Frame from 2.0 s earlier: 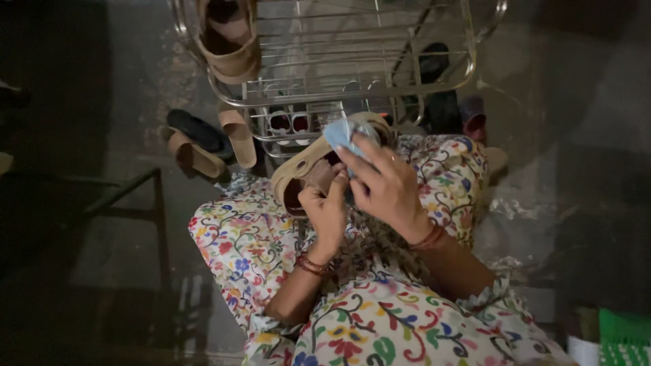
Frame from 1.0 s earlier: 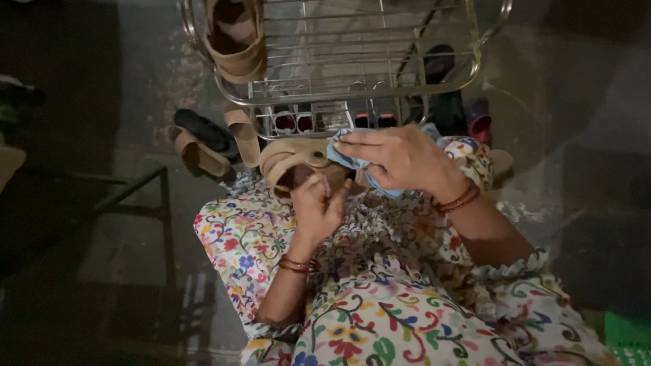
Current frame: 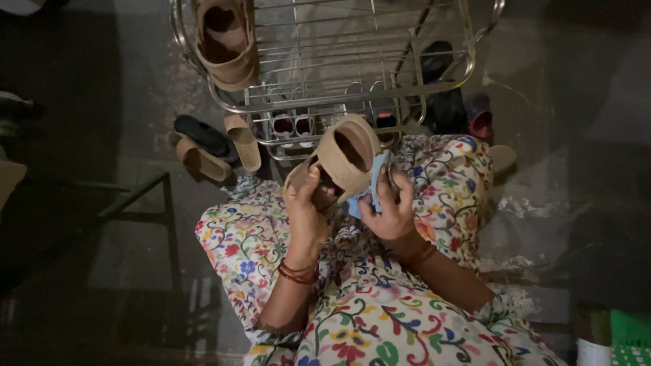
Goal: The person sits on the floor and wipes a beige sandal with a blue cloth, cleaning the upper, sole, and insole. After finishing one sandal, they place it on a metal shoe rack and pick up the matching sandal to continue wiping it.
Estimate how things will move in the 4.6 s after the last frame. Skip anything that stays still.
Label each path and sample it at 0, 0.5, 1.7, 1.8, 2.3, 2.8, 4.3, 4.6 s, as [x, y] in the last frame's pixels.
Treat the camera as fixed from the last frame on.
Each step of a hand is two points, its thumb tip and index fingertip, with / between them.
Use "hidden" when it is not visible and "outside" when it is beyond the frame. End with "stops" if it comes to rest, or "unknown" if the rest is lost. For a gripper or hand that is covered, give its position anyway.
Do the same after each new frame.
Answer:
beige strapped sandal: [336, 165] [332, 156] [321, 173] [321, 175] [330, 164] [326, 148] [330, 140] [335, 149]
blue cloth: [372, 188] [354, 190] [363, 163] [365, 159] [369, 178] [352, 164] [348, 183] [357, 212]
left hand: [313, 168]/[318, 161] [318, 169]/[326, 158] [342, 188]/[337, 169] [342, 188]/[337, 170] [327, 177]/[329, 167] [303, 154]/[318, 154] [299, 149]/[310, 144] [300, 150]/[313, 141]
right hand: [372, 192]/[382, 167] [363, 193]/[359, 171] [375, 167]/[363, 135] [373, 168]/[365, 139] [379, 176]/[381, 155] [356, 168]/[353, 137] [355, 200]/[344, 173] [363, 227]/[352, 214]

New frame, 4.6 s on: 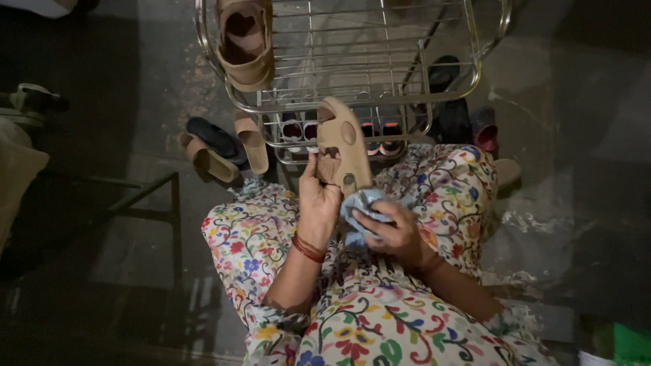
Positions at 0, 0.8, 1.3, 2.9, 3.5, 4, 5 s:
beige strapped sandal: [344, 153] [344, 153] [362, 144] [355, 171] [360, 184] [347, 156] [355, 118]
blue cloth: [363, 213] [373, 216] [335, 164] [482, 172] [359, 143] [384, 163] [339, 182]
left hand: [309, 152]/[323, 144] [289, 164]/[325, 151] [299, 200]/[341, 171] [369, 215]/[356, 198] [357, 219]/[352, 215] [369, 195]/[359, 191] [346, 193]/[346, 150]
right hand: [367, 228]/[358, 214] [395, 208]/[378, 192] [348, 178]/[331, 154] [490, 163]/[510, 145] [383, 151]/[356, 143] [397, 179]/[385, 159] [360, 169]/[346, 130]

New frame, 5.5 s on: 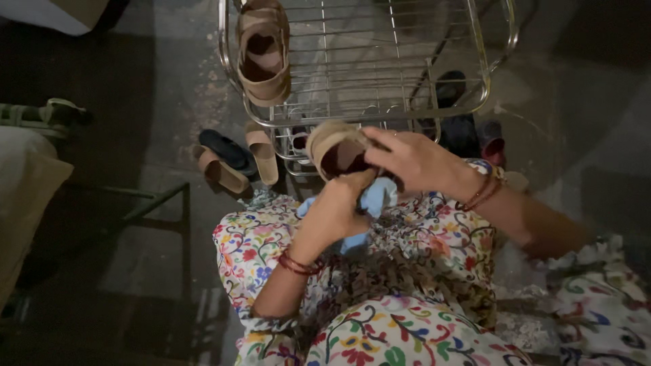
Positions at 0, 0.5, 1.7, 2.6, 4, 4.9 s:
beige strapped sandal: [341, 150] [420, 73] [298, 61] [287, 41] [287, 27] [312, 62]
blue cloth: [371, 203] [300, 218] [277, 240] [267, 243] [220, 159] [277, 162]
left hand: [366, 215]/[376, 178] [290, 212]/[275, 192] [262, 239]/[246, 224] [252, 242]/[234, 230] [277, 114]/[253, 68] [273, 103]/[248, 87]
right hand: [385, 181]/[371, 158] [407, 100]/[386, 86] [325, 36]/[302, 48] [303, 95]/[319, 71] [300, 85]/[318, 41] [304, 104]/[315, 71]

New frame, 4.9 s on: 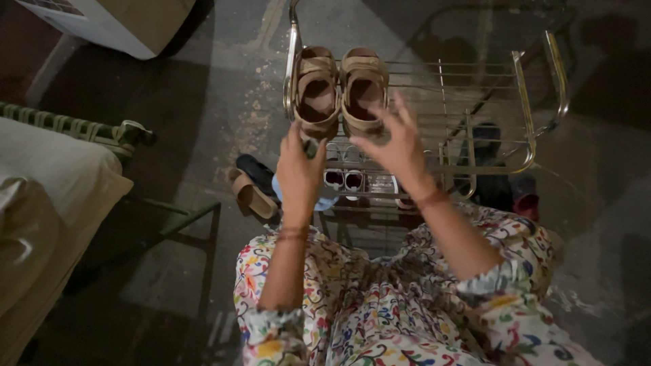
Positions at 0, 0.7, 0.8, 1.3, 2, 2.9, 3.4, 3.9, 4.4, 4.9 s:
blue cloth: [319, 199] [378, 189] [382, 180] [385, 178] [390, 187] [411, 279] [377, 260] [432, 293] [429, 298] [425, 304]
slide sandal with pink strap: [293, 189] [293, 189] [293, 189] [302, 154] [297, 165] [381, 243] [397, 242] [388, 233] [433, 217] [401, 232]
left hand: [323, 144]/[302, 128] [309, 162]/[298, 158] [309, 161]/[297, 156] [302, 155]/[306, 153] [292, 166]/[297, 161] [327, 235]/[352, 226] [327, 249]/[367, 229] [337, 199]/[359, 187] [339, 197]/[363, 170] [319, 200]/[344, 167]
right hand: [351, 147]/[365, 119] [364, 194]/[396, 157] [369, 185]/[400, 151] [371, 192]/[392, 161] [384, 205]/[409, 185] [414, 268]/[408, 255] [376, 271]/[372, 257] [438, 289]/[439, 267] [435, 303]/[437, 280] [428, 296]/[429, 276]

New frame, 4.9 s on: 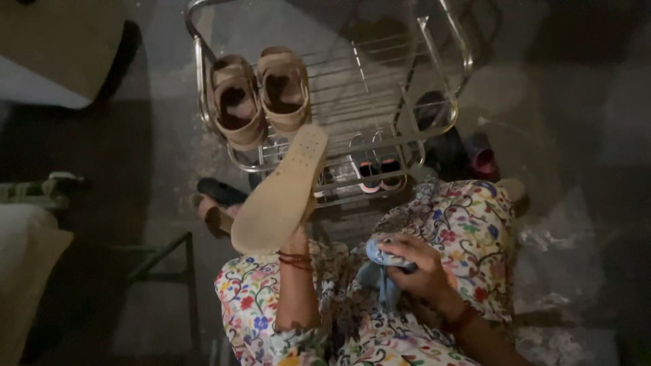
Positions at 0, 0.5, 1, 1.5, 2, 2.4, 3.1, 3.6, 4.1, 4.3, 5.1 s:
blue cloth: [384, 266] [380, 262] [386, 260] [346, 211] [390, 241] [362, 214] [360, 223] [370, 238] [344, 212] [363, 237] [360, 243]
slide sandal with pink strap: [282, 191] [286, 178] [337, 183] [332, 210] [328, 207] [323, 223] [326, 221] [331, 208] [329, 202] [333, 204] [337, 198]
left hand: [252, 189]/[273, 152] [242, 194]/[262, 152] [279, 195]/[319, 165] [287, 254]/[346, 188] [324, 271]/[348, 194] [379, 295]/[362, 209] [361, 284]/[360, 206] [254, 260]/[327, 194] [258, 252]/[329, 197] [253, 245]/[323, 193] [262, 239]/[331, 185]
right hand: [387, 259]/[382, 239] [383, 261]/[377, 240] [403, 260]/[402, 236] [356, 213]/[341, 193] [393, 235]/[379, 220] [373, 213]/[354, 205] [376, 213]/[362, 205] [385, 232]/[370, 219] [353, 209]/[337, 197] [374, 230]/[360, 218] [371, 230]/[357, 221]

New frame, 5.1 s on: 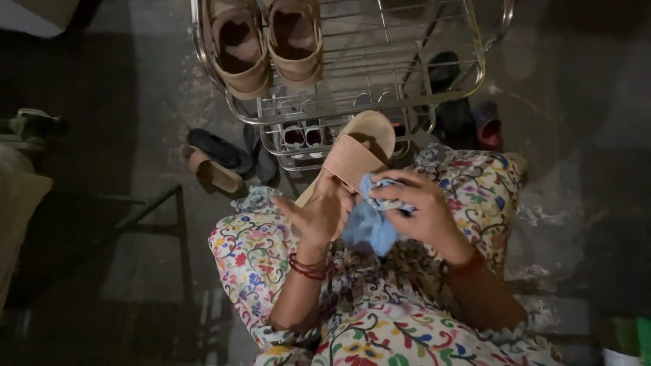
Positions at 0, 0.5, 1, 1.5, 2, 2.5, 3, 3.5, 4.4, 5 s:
blue cloth: [374, 213] [356, 189] [382, 201] [352, 190] [405, 217] [381, 215] [371, 184] [399, 209] [400, 198] [397, 204]
slide sandal with pink strap: [351, 165] [334, 181] [348, 163] [352, 154] [357, 171] [354, 174] [350, 186] [349, 181] [363, 187] [360, 185]
left hand: [270, 204]/[344, 150] [333, 232]/[371, 171] [264, 208]/[332, 148] [274, 204]/[341, 157] [274, 209]/[349, 162] [267, 213]/[341, 161] [291, 222]/[349, 172] [258, 198]/[333, 152] [276, 191]/[349, 156] [282, 192]/[345, 159]
right hand: [386, 201]/[373, 190] [361, 178]/[342, 172] [391, 202]/[379, 194] [359, 185]/[346, 178] [400, 204]/[382, 193] [393, 209]/[380, 201] [386, 175]/[369, 165] [404, 200]/[397, 189] [412, 190]/[409, 184] [404, 196]/[398, 190]

